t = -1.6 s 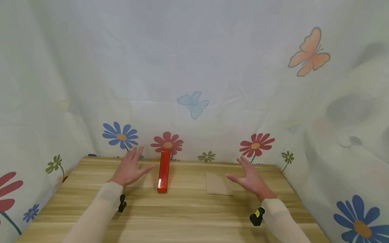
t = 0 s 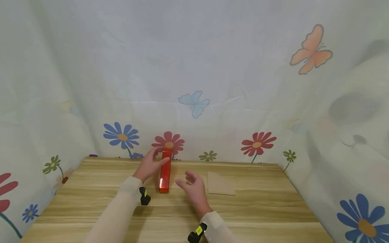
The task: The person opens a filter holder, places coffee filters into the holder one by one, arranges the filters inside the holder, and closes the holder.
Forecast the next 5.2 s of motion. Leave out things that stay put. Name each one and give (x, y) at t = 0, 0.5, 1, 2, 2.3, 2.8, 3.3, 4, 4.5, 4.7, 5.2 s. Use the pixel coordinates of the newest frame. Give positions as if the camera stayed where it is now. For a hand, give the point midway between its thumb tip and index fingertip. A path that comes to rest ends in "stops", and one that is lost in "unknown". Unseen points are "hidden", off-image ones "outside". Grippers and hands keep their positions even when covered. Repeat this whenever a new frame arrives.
orange filter holder with hinged lid: (165, 171) (165, 172) (166, 172) (166, 171) (167, 171) (166, 171) (170, 170) (175, 174) (178, 183) (180, 186) (183, 190)
left hand: (169, 152) (173, 151) (174, 152) (175, 153) (176, 153) (175, 154) (177, 152) (179, 158) (181, 167) (182, 172) (184, 178)
right hand: (185, 174) (174, 171) (172, 169) (167, 171) (167, 172) (167, 172) (171, 171) (176, 172) (180, 181) (182, 186) (186, 190)

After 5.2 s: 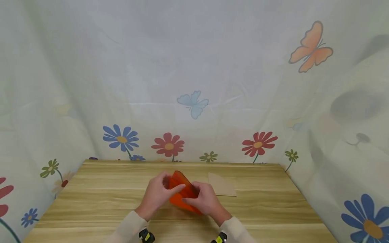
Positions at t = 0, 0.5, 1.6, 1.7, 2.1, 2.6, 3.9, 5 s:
orange filter holder with hinged lid: (183, 192) (186, 197) (186, 206) (186, 207) (186, 207) (187, 206) (189, 209) (188, 209)
left hand: (184, 180) (185, 188) (187, 201) stops
right hand: (186, 192) (188, 194) (188, 205) (188, 205) (189, 206) (190, 206) (179, 191) (186, 189)

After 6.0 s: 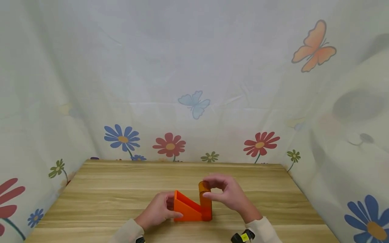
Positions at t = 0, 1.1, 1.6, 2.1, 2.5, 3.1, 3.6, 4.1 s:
right hand: (205, 185) (225, 187) (231, 188) (236, 192) (237, 194) (237, 194) (238, 178) (232, 176)

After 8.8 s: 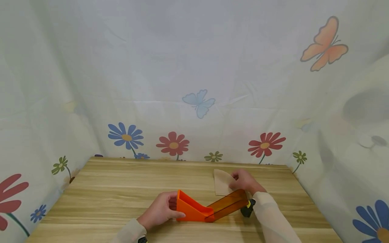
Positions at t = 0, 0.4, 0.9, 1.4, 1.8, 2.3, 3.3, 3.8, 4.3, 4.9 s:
brown paper coffee filter: (224, 183) (224, 181) (223, 178) (221, 177) (218, 178) (210, 184) (202, 195) (198, 199) (196, 201) (194, 202)
right hand: (232, 183) (232, 180) (231, 178) (231, 177) (229, 177) (220, 185) (210, 194) (206, 198) (203, 200) (202, 202)

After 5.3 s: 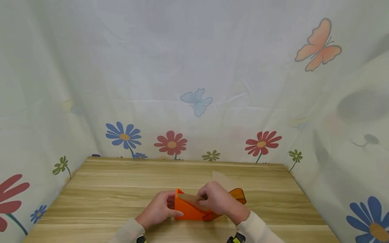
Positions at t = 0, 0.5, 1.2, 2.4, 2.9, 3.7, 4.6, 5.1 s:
right hand: (200, 202) (202, 204) (201, 207) (202, 207) (202, 203) (214, 182) (225, 172) (224, 175)

